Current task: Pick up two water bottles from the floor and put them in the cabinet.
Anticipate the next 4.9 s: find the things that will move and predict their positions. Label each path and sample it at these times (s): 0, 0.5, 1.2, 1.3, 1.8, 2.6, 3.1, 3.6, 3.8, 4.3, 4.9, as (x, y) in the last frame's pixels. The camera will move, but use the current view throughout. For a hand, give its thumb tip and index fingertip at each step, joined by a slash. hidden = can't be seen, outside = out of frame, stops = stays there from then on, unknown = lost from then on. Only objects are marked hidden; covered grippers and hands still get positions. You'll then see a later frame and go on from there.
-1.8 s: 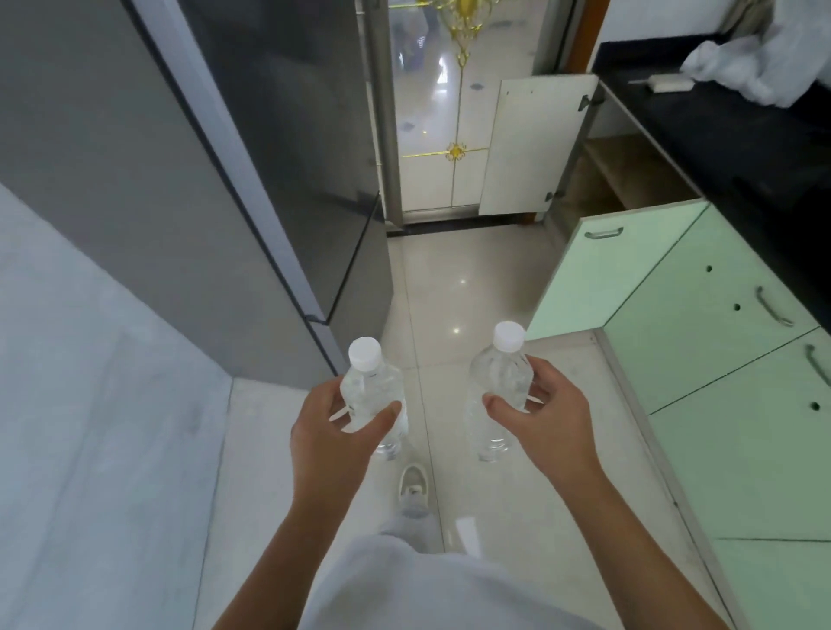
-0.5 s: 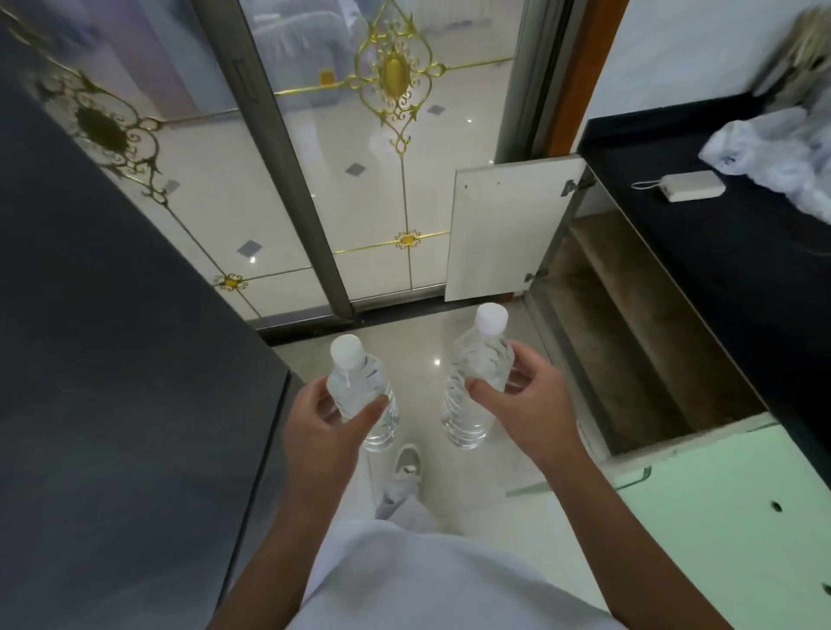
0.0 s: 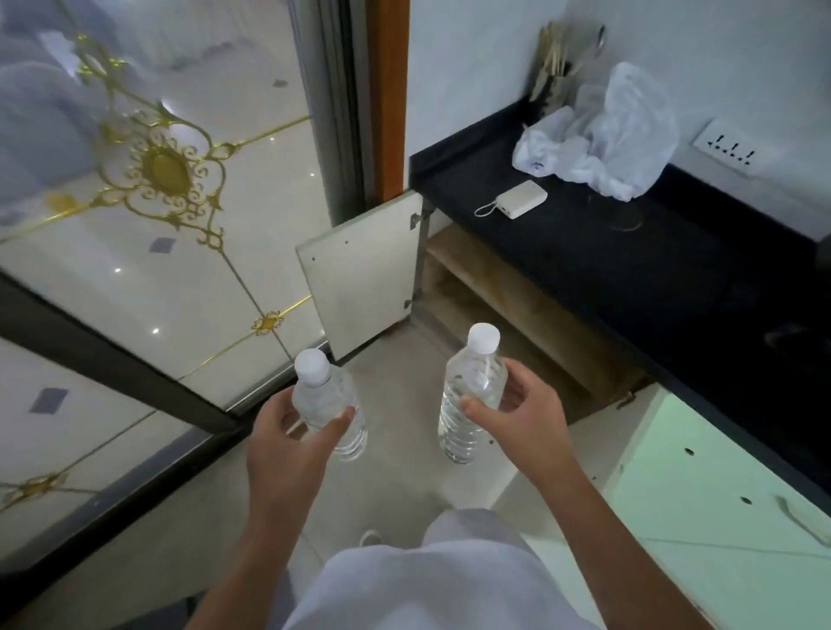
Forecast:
clear water bottle with white cap: (331, 408) (358, 292) (389, 239) (393, 242) (402, 278) (447, 338) (464, 333) (462, 345) (463, 345) (467, 347) (469, 349)
clear water bottle with white cap: (470, 395) (449, 287) (453, 257) (452, 265) (443, 318) (473, 361) (488, 358) (481, 364) stops
left hand: (353, 415)/(317, 386) (374, 300)/(348, 277) (395, 248)/(387, 231) (400, 250)/(392, 231) (404, 287)/(403, 270) (450, 344)/(447, 333) (469, 334)/(464, 327) (470, 344)/(466, 338) (473, 342)/(469, 337) (480, 336)/(469, 336) (460, 364)/(473, 347)
right hand: (458, 405)/(475, 372) (438, 282)/(453, 276) (446, 253)/(467, 251) (444, 259)/(467, 258) (438, 313)/(457, 314) (471, 356)/(481, 358) (487, 352)/(494, 355) (481, 354)/(488, 359) (485, 354)/(491, 360) (491, 353)/(492, 366) (466, 370)/(488, 363)

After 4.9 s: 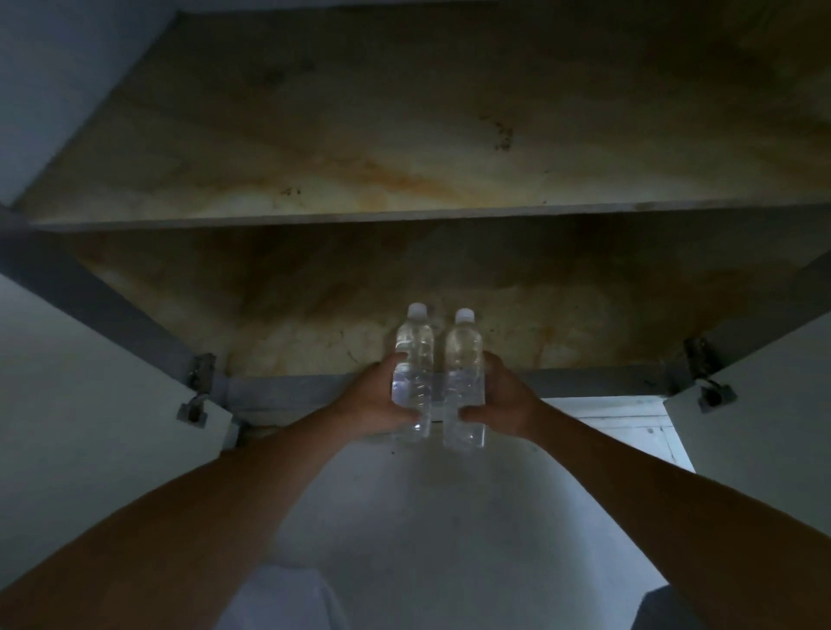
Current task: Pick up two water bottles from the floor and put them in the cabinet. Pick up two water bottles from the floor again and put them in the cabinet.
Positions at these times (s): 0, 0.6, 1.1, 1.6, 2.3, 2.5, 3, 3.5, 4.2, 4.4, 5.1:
clear water bottle with white cap: (413, 374) (413, 329) (409, 321) (407, 317) (370, 320) (346, 320) (344, 315) (346, 314) (290, 232) stops
clear water bottle with white cap: (464, 381) (450, 331) (444, 322) (443, 316) (404, 315) (381, 316) (377, 312) (383, 311) (368, 255) stops
left hand: (427, 421)/(412, 363) (420, 374)/(408, 344) (415, 362)/(400, 334) (416, 365)/(406, 340) (382, 363)/(370, 341) (356, 361)/(346, 342) (353, 354)/(337, 330) (353, 360)/(338, 335) (338, 422)/(333, 409) (76, 589)/(172, 457) unknown
right hand: (451, 421)/(466, 364) (444, 359)/(453, 333) (442, 367)/(450, 331) (443, 353)/(444, 329) (399, 351)/(411, 319) (378, 354)/(391, 315) (379, 350)/(384, 313) (387, 352)/(391, 326) (445, 411)/(466, 355) (700, 526)/(655, 370) unknown

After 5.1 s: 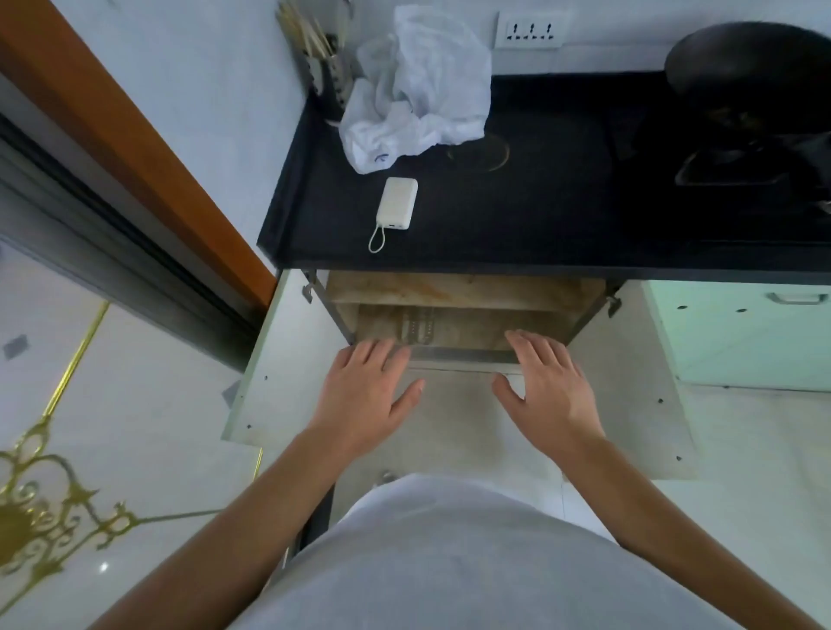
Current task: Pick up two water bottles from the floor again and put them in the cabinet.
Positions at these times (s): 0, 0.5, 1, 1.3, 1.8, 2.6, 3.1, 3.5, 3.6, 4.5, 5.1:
left hand: (418, 374)/(404, 352) (560, 386)/(550, 361) outside/(810, 608) outside outside outside outside outside outside outside outside
right hand: (497, 371)/(512, 333) (638, 456)/(683, 440) outside outside outside outside outside outside outside outside outside

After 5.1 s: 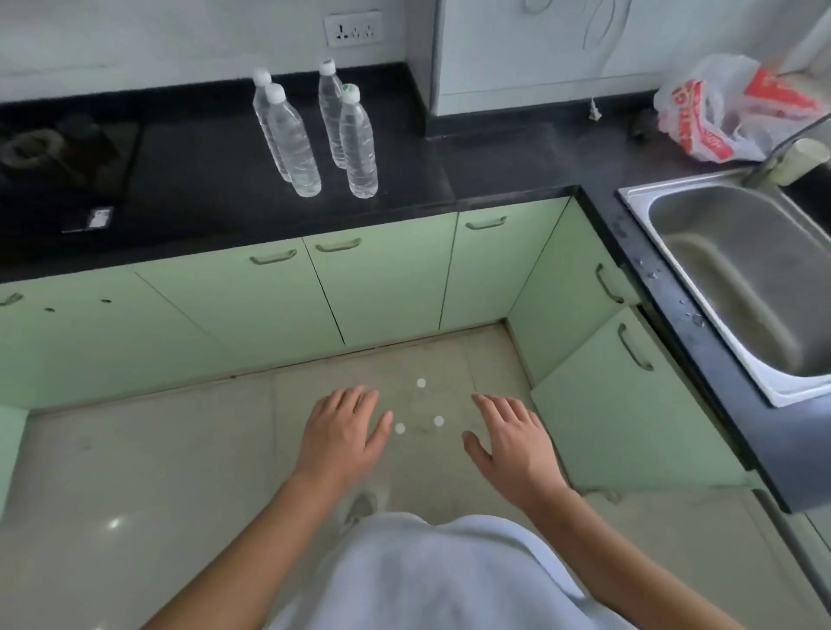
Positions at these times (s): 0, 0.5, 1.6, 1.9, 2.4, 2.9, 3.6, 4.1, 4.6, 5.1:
clear water bottle with white cap: (438, 429) (438, 429) (438, 429) (438, 429) (438, 429) (438, 429) (436, 428) (435, 424) (437, 443) (451, 460)
clear water bottle with white cap: (485, 421) (485, 421) (485, 421) (485, 421) (485, 421) (485, 421) (486, 423) (487, 421) (495, 443) (544, 490)
left hand: (385, 415)/(369, 404) (458, 479)/(434, 463) (418, 451)/(407, 446) (422, 434)/(413, 426) (443, 428)/(438, 412) (441, 430)/(437, 415) (443, 433)/(437, 419) (440, 432)/(433, 421) (444, 451)/(433, 441) (463, 482)/(439, 448)
right hand: (466, 433)/(478, 403) (551, 493)/(558, 462) (460, 450)/(469, 433) (445, 435)/(451, 421) (459, 414)/(466, 400) (477, 413)/(481, 397) (480, 427)/(497, 413) (479, 426)/(493, 420) (486, 447)/(501, 439) (530, 510)/(554, 487)

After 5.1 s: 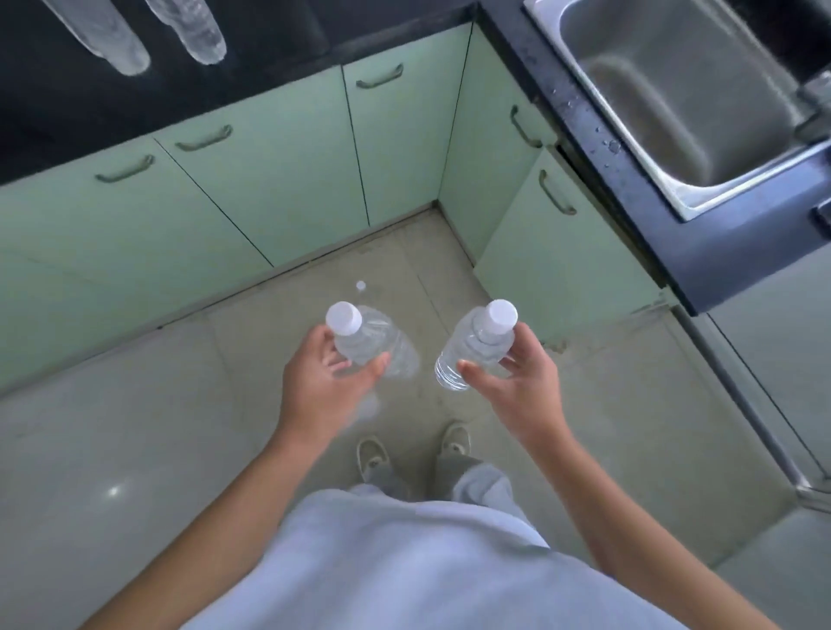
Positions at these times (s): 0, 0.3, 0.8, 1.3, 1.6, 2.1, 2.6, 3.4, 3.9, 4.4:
clear water bottle with white cap: (374, 343) (265, 400) (89, 605) outside outside outside outside hidden hidden outside
clear water bottle with white cap: (473, 348) (435, 351) (254, 402) outside outside outside outside outside outside outside
left hand: (388, 359)/(360, 335) (312, 386)/(265, 374) (166, 547)/(107, 580) outside outside outside outside outside unknown
right hand: (461, 369)/(481, 343) (420, 364)/(443, 329) (264, 423)/(258, 375) outside outside outside outside outside outside outside

